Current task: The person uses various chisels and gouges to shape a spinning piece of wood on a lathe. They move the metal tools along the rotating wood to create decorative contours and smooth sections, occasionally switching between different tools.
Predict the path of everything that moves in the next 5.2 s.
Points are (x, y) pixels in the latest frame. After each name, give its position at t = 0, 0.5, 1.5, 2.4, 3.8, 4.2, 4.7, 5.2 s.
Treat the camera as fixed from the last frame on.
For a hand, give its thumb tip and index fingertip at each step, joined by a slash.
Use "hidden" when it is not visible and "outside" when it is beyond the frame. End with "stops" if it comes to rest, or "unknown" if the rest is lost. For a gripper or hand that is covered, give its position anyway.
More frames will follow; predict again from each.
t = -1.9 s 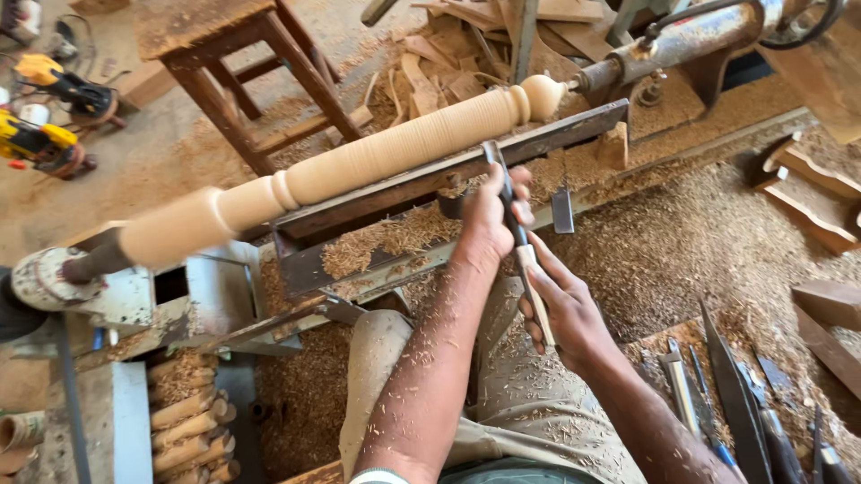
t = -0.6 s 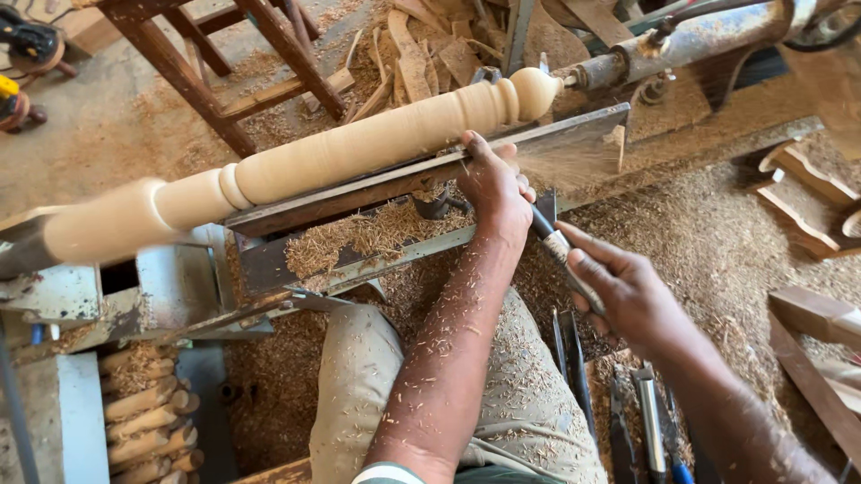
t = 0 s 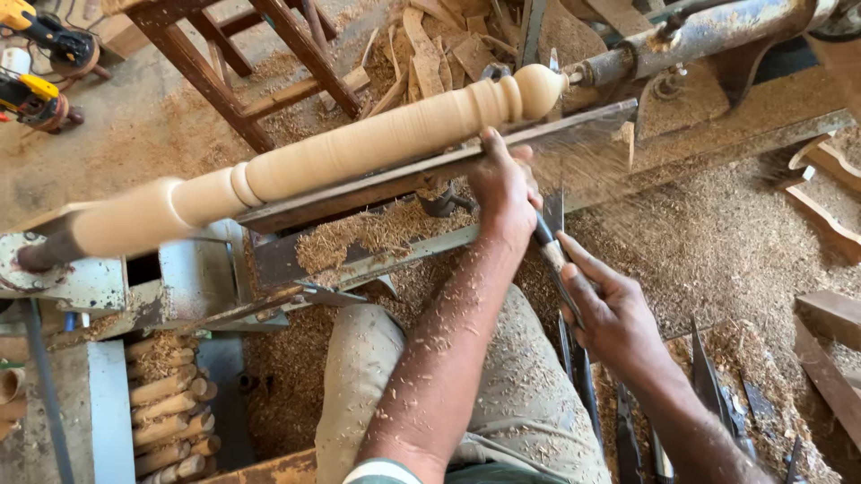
dark steel gouge with a silver handle: (549, 245) (555, 230) (615, 439) (607, 436) stops
dark steel gouge with a long shiny cream handle: (662, 461) (662, 461) (662, 461) (766, 400) (536, 268) (536, 266) (542, 260) (577, 248)
left hand: (490, 131)/(527, 156) (473, 131)/(517, 147) (483, 332)/(491, 340) (594, 421)/(574, 427) (473, 137)/(500, 157) (463, 133)/(495, 157) (483, 122)/(517, 150) (496, 119)/(535, 144)
right hand: (562, 273)/(558, 240) (581, 249)/(572, 221) (609, 474)/(626, 474) (826, 420)/(807, 394) (557, 303)/(544, 264) (560, 304)/(546, 265) (559, 298)/(554, 261) (602, 286)/(591, 252)

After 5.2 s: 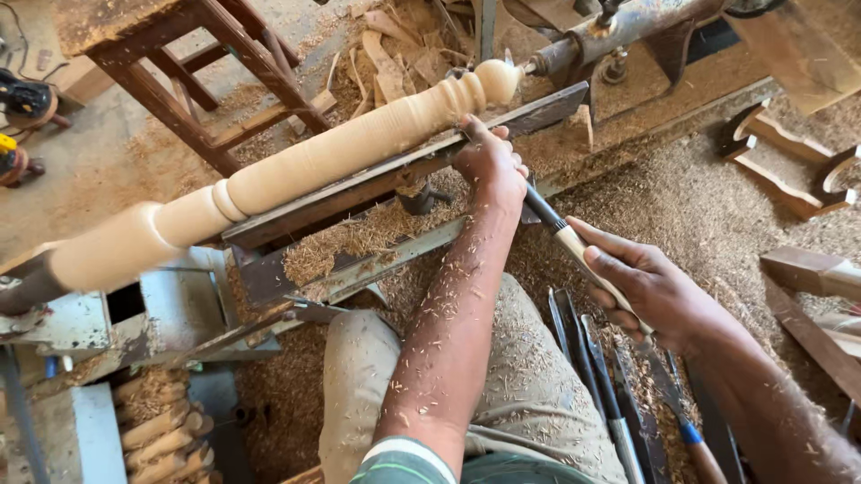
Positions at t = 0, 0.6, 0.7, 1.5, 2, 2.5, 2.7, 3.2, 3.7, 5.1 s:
dark steel gouge with a long shiny cream handle: (557, 226) (547, 232) (546, 231) (563, 219) (538, 234) (543, 237) (548, 233) (561, 225) (538, 240) (477, 274)
left hand: (465, 117)/(504, 136) (455, 116)/(494, 137) (456, 119)/(495, 140) (463, 115)/(503, 132) (442, 127)/(483, 144) (454, 118)/(493, 139) (462, 117)/(499, 139) (469, 111)/(508, 131) (441, 129)/(481, 144) (384, 156)/(429, 176)
right hand: (585, 256)/(570, 228) (574, 256)/(557, 226) (577, 255)/(561, 228) (596, 245)/(571, 215) (563, 262)/(546, 226) (571, 274)/(557, 239) (579, 270)/(563, 235) (588, 258)/(575, 225) (563, 273)/(550, 240) (493, 304)/(488, 268)

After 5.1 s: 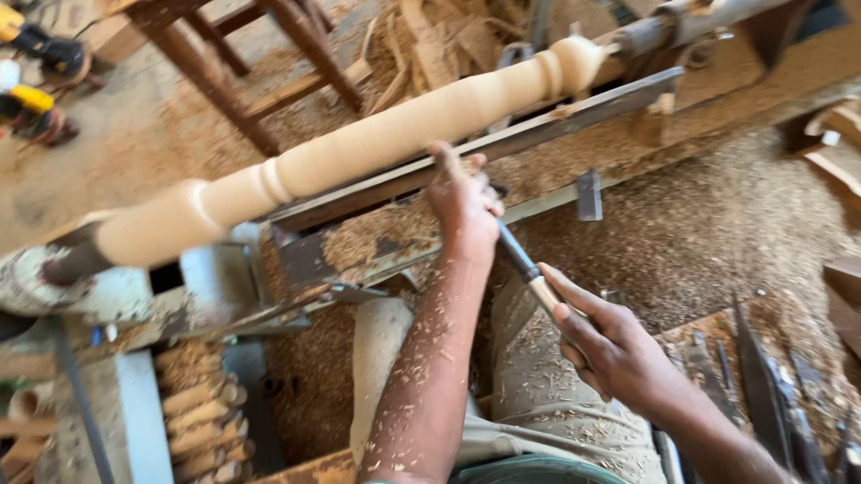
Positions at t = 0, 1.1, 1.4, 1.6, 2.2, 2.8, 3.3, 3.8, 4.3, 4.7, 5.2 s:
dark steel gouge with a long shiny cream handle: (531, 274) (511, 281) (517, 281) (520, 284) (554, 268) (542, 274) (550, 270) (577, 255) (572, 252) (581, 245) (544, 257)
left hand: (436, 140)/(481, 163) (437, 136)/(475, 164) (446, 131)/(485, 161) (449, 133)/(485, 163) (496, 114)/(531, 146) (465, 125)/(507, 152) (484, 117)/(522, 149) (498, 118)/(534, 141) (497, 112)/(534, 137) (493, 114)/(530, 136) (463, 121)/(504, 144)
right hand: (549, 308)/(542, 267) (531, 320)/(527, 279) (536, 325)/(530, 282) (542, 330)/(536, 290) (572, 314)/(571, 273) (565, 321)/(561, 280) (572, 317)/(568, 278) (604, 297)/(593, 257) (593, 297)/(591, 259) (608, 297)/(602, 254) (561, 302)/(558, 254)

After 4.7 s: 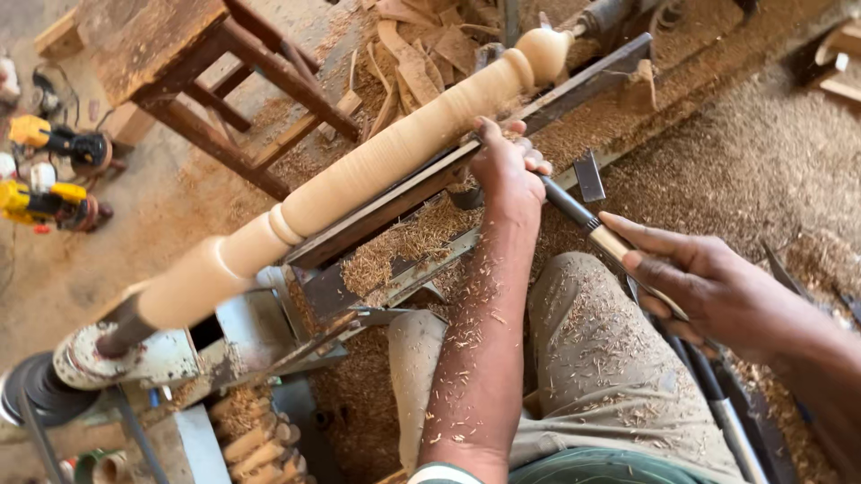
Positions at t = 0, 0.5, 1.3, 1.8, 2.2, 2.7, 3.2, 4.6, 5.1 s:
dark steel gouge with a long shiny cream handle: (592, 226) (557, 245) (571, 239) (594, 226) (611, 215) (480, 296) (507, 285) (451, 315) (472, 310)
left hand: (479, 116)/(519, 129) (451, 130)/(495, 144) (468, 120)/(511, 135) (487, 104)/(533, 120) (507, 94)/(551, 113) (376, 189)/(420, 200) (416, 166)/(453, 180) (362, 196)/(405, 209) (383, 182)/(423, 199)
right hand: (629, 273)/(615, 231) (581, 287)/(570, 240) (606, 281)/(592, 241) (624, 264)/(612, 227) (647, 258)/(636, 220) (511, 332)/(499, 290) (529, 331)/(524, 288) (467, 356)/(463, 309) (491, 354)/(485, 308)

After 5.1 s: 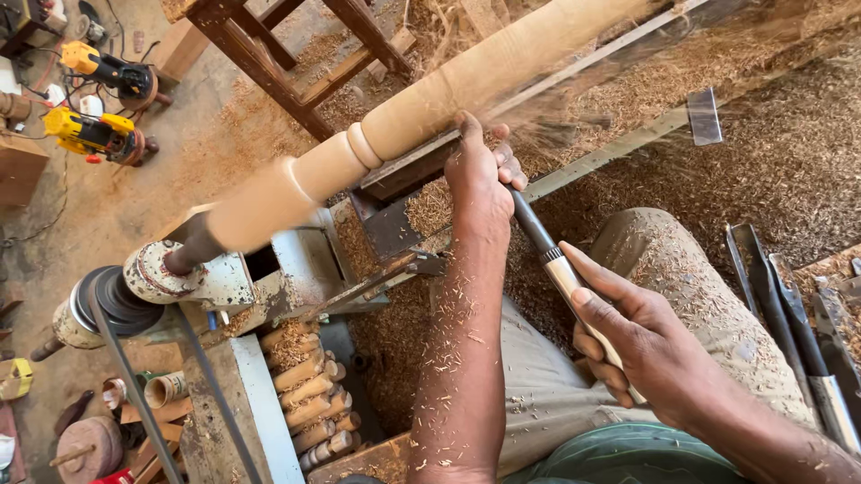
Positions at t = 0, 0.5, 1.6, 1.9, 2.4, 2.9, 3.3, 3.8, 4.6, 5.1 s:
dark steel gouge with a long shiny cream handle: (550, 255) (565, 248) (629, 209) (598, 219) (598, 225) (654, 200) (630, 207) (591, 218) (509, 261) (517, 264)
left hand: (459, 112)/(503, 133) (473, 103)/(512, 123) (516, 79)/(564, 96) (499, 93)/(547, 108) (505, 88)/(552, 103) (556, 52)/(606, 75) (524, 72)/(571, 86) (493, 87)/(540, 103) (420, 131)/(462, 145) (435, 121)/(477, 142)
right hand: (577, 301)/(566, 255) (599, 294)/(586, 250) (666, 249)/(647, 205) (631, 260)/(617, 212) (616, 271)/(610, 217) (678, 240)/(669, 193) (654, 241)/(643, 198) (612, 260)/(606, 214) (531, 295)/(515, 251) (533, 295)/(524, 254)

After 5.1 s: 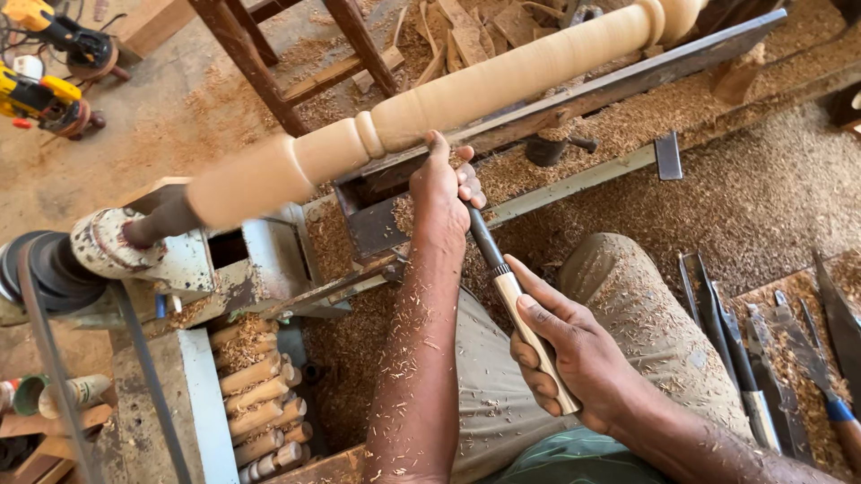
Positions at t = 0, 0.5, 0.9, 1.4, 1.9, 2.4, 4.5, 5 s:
dark steel gouge with a long shiny cream handle: (500, 270) (517, 263) (535, 256) (604, 230) (609, 232) (602, 241) (813, 402) (755, 415)
left hand: (431, 127)/(469, 153) (448, 119)/(487, 146) (467, 113)/(504, 139) (528, 90)/(566, 116) (525, 93)/(562, 118) (517, 95)/(554, 123) (473, 106)/(452, 130) (377, 142)/(369, 161)
right hand: (522, 297)/(510, 261) (543, 287)/(530, 254) (561, 282)/(549, 249) (637, 260)/(613, 217) (642, 255)/(614, 216) (642, 268)/(614, 233) (807, 443)/(811, 444) (755, 451)/(780, 451)

